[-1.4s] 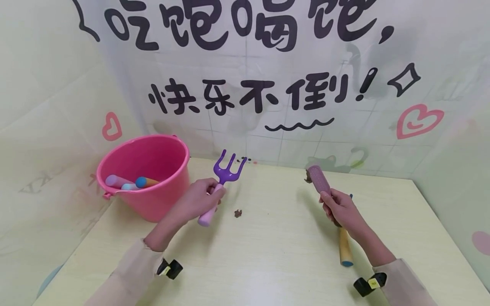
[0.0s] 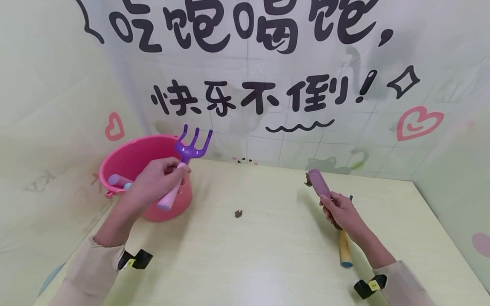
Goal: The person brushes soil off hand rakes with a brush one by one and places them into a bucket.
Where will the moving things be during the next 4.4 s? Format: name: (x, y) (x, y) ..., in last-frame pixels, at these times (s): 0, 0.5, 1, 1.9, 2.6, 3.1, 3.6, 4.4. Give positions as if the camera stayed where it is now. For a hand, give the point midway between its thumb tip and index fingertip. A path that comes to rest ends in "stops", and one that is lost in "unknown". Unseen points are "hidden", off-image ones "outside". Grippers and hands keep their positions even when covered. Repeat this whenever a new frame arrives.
purple hand rake with pink handle: (181, 167) (168, 168) (152, 163) (146, 164) (155, 161) hidden hidden hidden
left hand: (183, 172) (169, 175) (152, 172) (141, 175) (143, 177) unknown

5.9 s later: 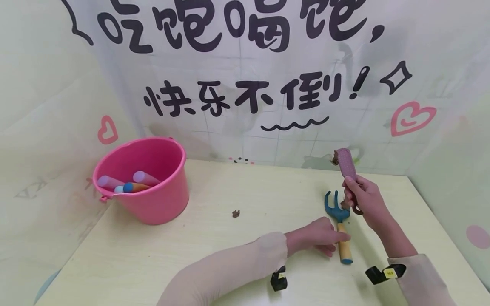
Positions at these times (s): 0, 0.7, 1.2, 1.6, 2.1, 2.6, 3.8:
blue hand rake with yellow handle: (341, 226) (340, 221) (329, 219) (290, 202) (271, 199) (266, 194) (256, 197)
mauve scrub brush: (350, 177) (351, 177) (356, 181) (347, 184) (327, 190) (318, 191) (299, 185)
left hand: (333, 239) (333, 233) (320, 229) (287, 208) (269, 205) (263, 198) (256, 199)
right hand: (336, 183) (338, 184) (341, 187) (334, 191) (318, 197) (309, 198) (290, 194)

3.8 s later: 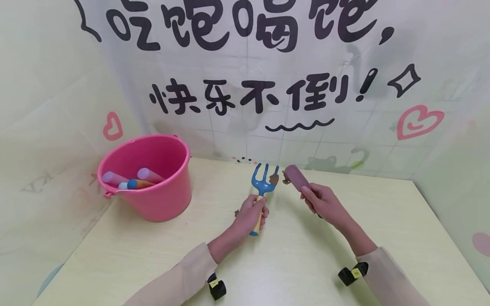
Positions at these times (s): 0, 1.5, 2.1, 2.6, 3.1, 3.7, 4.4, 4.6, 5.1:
mauve scrub brush: (303, 186) (290, 184) (293, 181) (295, 184) (289, 186) (291, 182) (306, 180) (309, 182) (311, 183)
right hand: (294, 195) (284, 191) (288, 189) (285, 191) (285, 194) (289, 189) (302, 188) (305, 190) (306, 193)

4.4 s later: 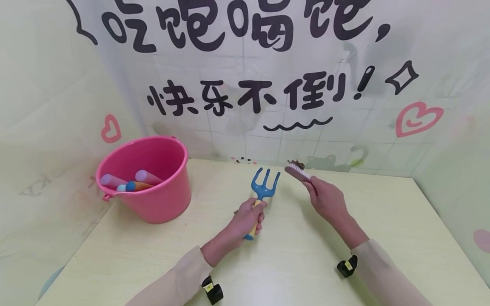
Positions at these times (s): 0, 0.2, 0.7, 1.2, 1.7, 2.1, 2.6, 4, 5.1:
mauve scrub brush: (305, 179) (308, 181) (310, 182) (308, 182) (301, 176) (283, 183) (277, 201) (281, 185) (305, 178)
left hand: (260, 204) (256, 204) (249, 203) (251, 205) (259, 209) (262, 212) (262, 209) (259, 210) (249, 207)
right hand: (301, 188) (304, 190) (305, 192) (302, 191) (292, 186) (278, 193) (274, 208) (279, 193) (303, 189)

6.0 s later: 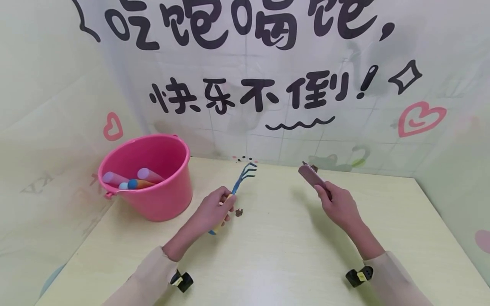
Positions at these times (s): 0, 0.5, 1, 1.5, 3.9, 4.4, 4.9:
blue hand rake with yellow handle: (232, 196) (217, 182) (160, 155) (122, 163) hidden hidden (131, 174)
mauve scrub brush: (316, 181) (319, 180) (323, 181) (327, 182) (347, 198) (352, 202) (368, 211)
left hand: (229, 199) (215, 184) (160, 158) (119, 165) unknown
right hand: (311, 192) (314, 192) (318, 192) (321, 192) (343, 207) (350, 211) (368, 219)

